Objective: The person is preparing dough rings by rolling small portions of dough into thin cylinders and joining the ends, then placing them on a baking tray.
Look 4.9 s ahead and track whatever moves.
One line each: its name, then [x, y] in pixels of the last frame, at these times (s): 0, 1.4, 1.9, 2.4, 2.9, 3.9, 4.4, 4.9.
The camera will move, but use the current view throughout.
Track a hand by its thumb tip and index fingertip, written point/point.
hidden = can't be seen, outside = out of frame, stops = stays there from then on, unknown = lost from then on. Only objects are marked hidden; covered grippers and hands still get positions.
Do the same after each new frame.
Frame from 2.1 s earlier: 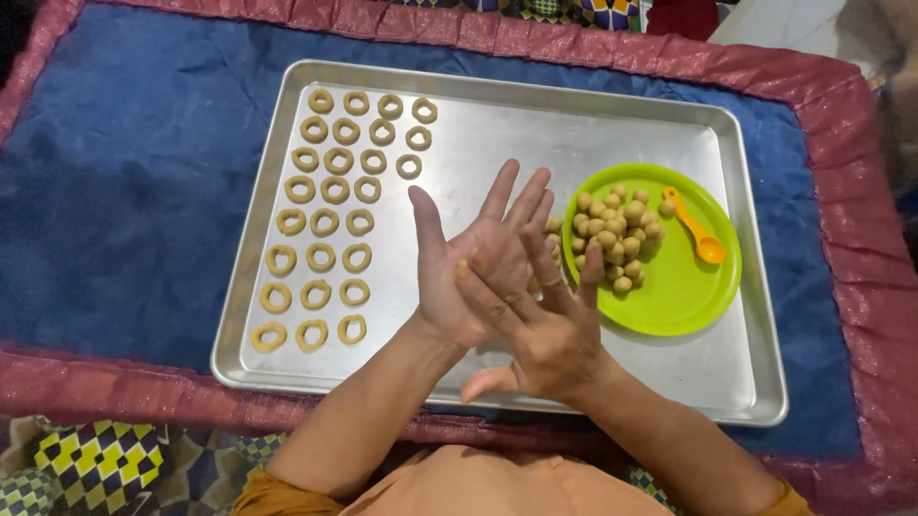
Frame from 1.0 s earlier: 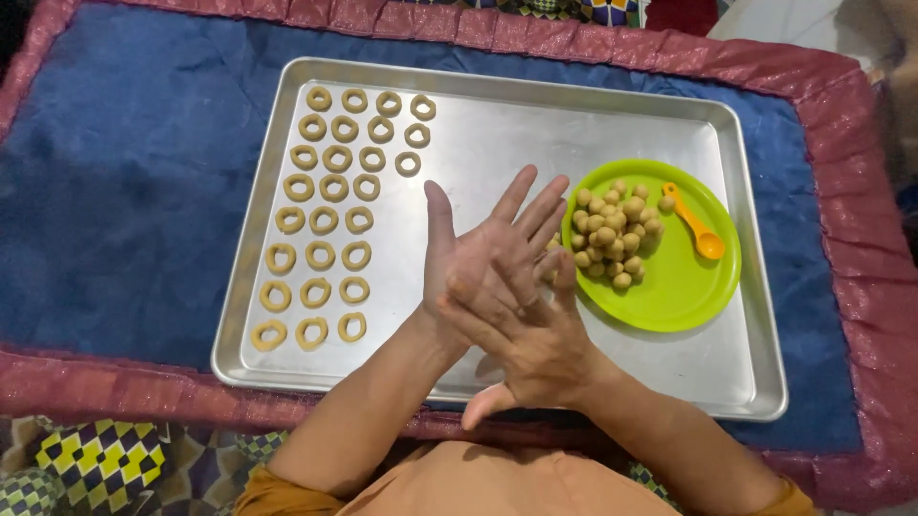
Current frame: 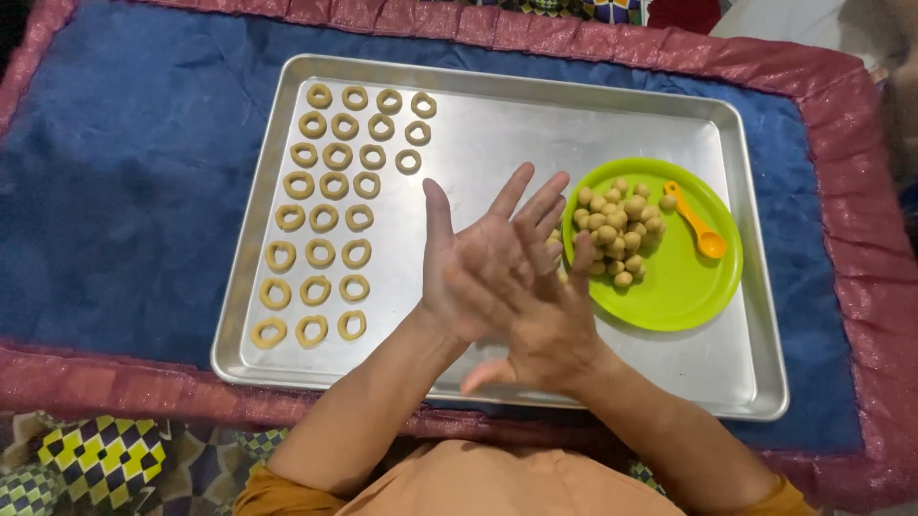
small tan dough piece: hidden [478, 243] [517, 265] [562, 220] [504, 203] [532, 219] [422, 171] [406, 186]
left hand: [423, 184]/[532, 165] [421, 177]/[535, 154] [433, 188]/[562, 166] [559, 215]/[563, 209] [502, 172]/[500, 168] [523, 217]/[536, 202] [414, 172]/[416, 152] [398, 176]/[397, 163]
right hand: [455, 390]/[443, 276] [466, 359]/[472, 226] [546, 319]/[519, 195] [579, 209]/[567, 182] [515, 257]/[517, 221] [535, 209]/[541, 196] [433, 166]/[434, 160] [414, 181]/[422, 172]

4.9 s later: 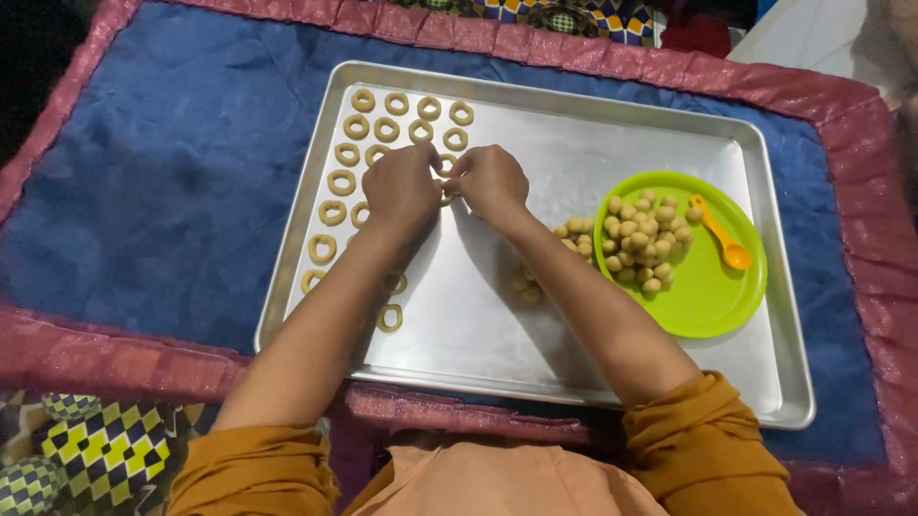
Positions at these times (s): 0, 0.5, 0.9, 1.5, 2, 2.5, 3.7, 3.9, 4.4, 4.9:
small tan dough piece: hidden hidden hidden [553, 216] [537, 229] [521, 242] [529, 236] [524, 241] [509, 251] [547, 252]
left hand: [436, 184]/[435, 171] [447, 127]/[439, 101] [550, 166]/[540, 140] [465, 157]/[553, 122] [456, 172]/[551, 129] [463, 177]/[556, 145] [475, 173]/[575, 154] [469, 175]/[568, 149] [468, 170]/[558, 150] [486, 174]/[590, 163]
right hand: [450, 190]/[457, 181] [533, 183]/[523, 181] [574, 227]/[575, 224] [539, 290]/[556, 190] [519, 336]/[528, 232] [497, 371]/[511, 249] [495, 353]/[515, 241] [510, 353]/[515, 245] [496, 372]/[498, 259] [521, 334]/[545, 211]

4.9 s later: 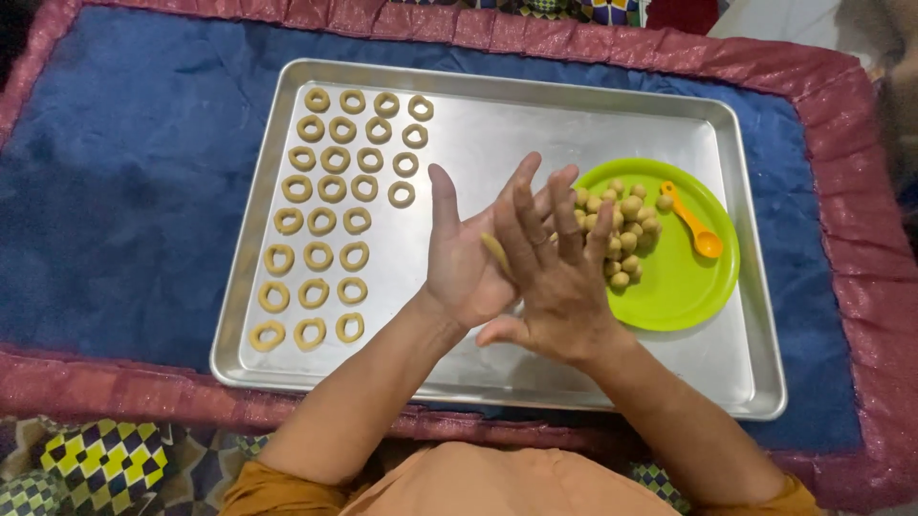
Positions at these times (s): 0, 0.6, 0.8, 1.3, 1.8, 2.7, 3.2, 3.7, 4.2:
left hand: [425, 173]/[539, 154] [426, 173]/[547, 155] [429, 171]/[542, 161] [440, 169]/[552, 164] [439, 173]/[547, 167] [425, 170]/[539, 151] [430, 168]/[548, 150] [427, 170]/[542, 149] [495, 177]/[565, 195]
right hand: [472, 340]/[492, 209] [491, 309]/[507, 188] [459, 387]/[453, 254] [472, 333]/[490, 201] [446, 395]/[442, 267] [447, 387]/[441, 268] [474, 333]/[487, 211] [463, 355]/[466, 231] [525, 234]/[529, 222]

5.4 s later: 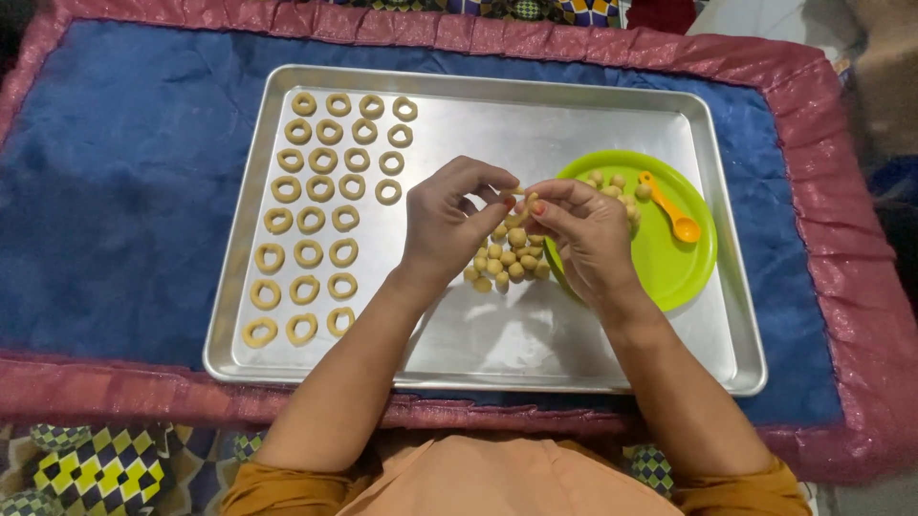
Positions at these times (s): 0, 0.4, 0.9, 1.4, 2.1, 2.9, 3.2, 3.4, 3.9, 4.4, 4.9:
small tan dough piece: [522, 202] [522, 210] [451, 185] [384, 220] stops
small tan dough piece: hidden hidden hidden hidden hidden [478, 237] [483, 238] [487, 239] [497, 242] [487, 232] [474, 225]
left hand: [510, 204]/[515, 183] [511, 206]/[524, 190] [437, 188]/[441, 168] [380, 213]/[374, 204] [350, 185]/[352, 167] [415, 153]/[483, 131] [403, 171]/[497, 141] [400, 178]/[498, 144] [404, 184]/[509, 148] [403, 185]/[500, 151] [400, 181]/[502, 153]
right hand: [532, 206]/[533, 192] [536, 201]/[528, 191] [457, 179]/[460, 171] [388, 212]/[394, 207] [441, 197]/[442, 195] [472, 265]/[468, 251] [463, 377]/[460, 263] [474, 340]/[482, 221] [481, 324]/[500, 212] [467, 325]/[488, 216] [465, 327]/[475, 219]

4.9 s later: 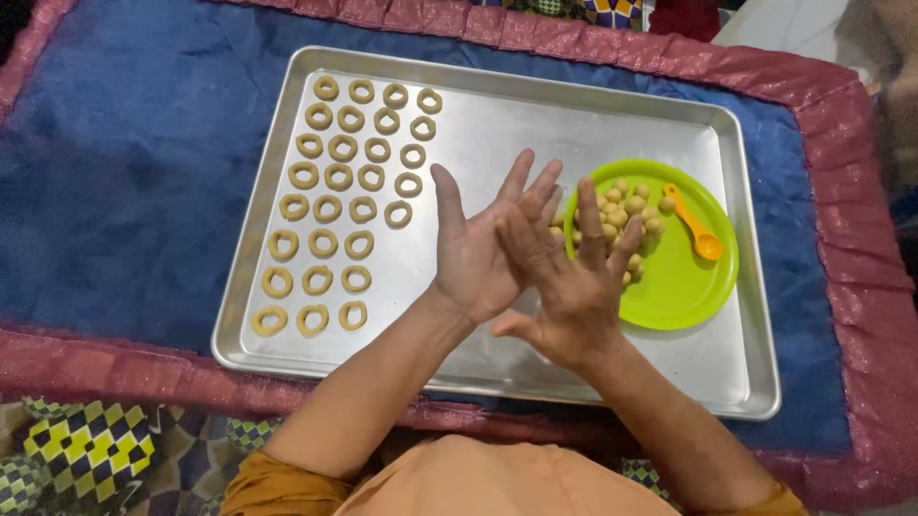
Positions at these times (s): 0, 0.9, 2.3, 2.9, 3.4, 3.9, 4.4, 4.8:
small tan dough piece: [501, 225] [526, 252] hidden [511, 263] [506, 261] [502, 258] [497, 255] [504, 260]
left hand: [427, 175]/[533, 152] [446, 178]/[567, 167] [455, 177]/[564, 170] [448, 176]/[562, 167] [449, 175]/[554, 166] stops
right hand: [485, 330]/[501, 219] [503, 333]/[519, 220] [487, 380]/[481, 264] [501, 341]/[508, 225] [476, 358]/[479, 242] [478, 369]/[484, 248] [480, 347]/[486, 225] [460, 392]/[451, 278]

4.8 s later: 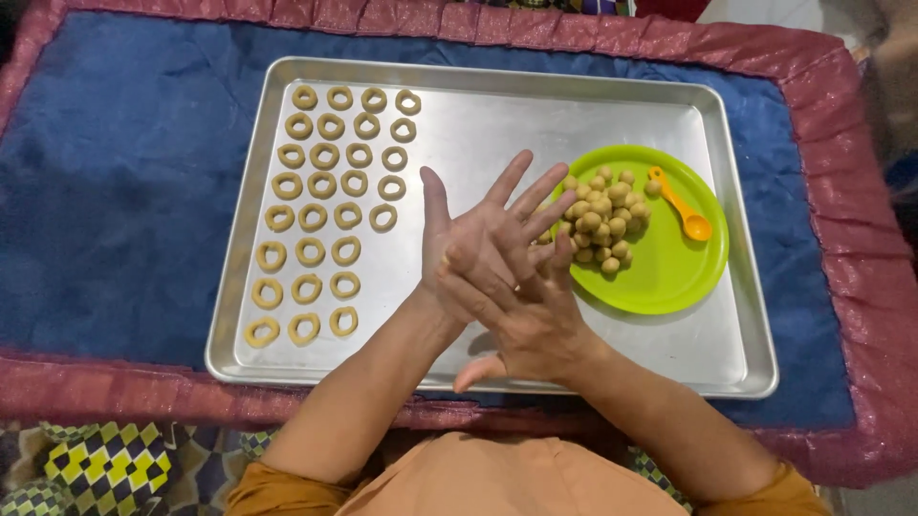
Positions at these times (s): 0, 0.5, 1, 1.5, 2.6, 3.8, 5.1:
small tan dough piece: [485, 254] [494, 260] [535, 229] [515, 198] [531, 221] [390, 238] [372, 241]
left hand: [425, 170]/[528, 152] [429, 169]/[545, 155] [526, 212]/[549, 210] [514, 183]/[514, 164] [514, 216]/[532, 200] [377, 231]/[372, 211] [396, 146]/[496, 95]
right hand: [448, 387]/[434, 274] [507, 304]/[507, 187] [535, 218]/[541, 204] [516, 234]/[531, 208] [542, 213]/[546, 201] [404, 220]/[408, 214] [501, 320]/[498, 176]

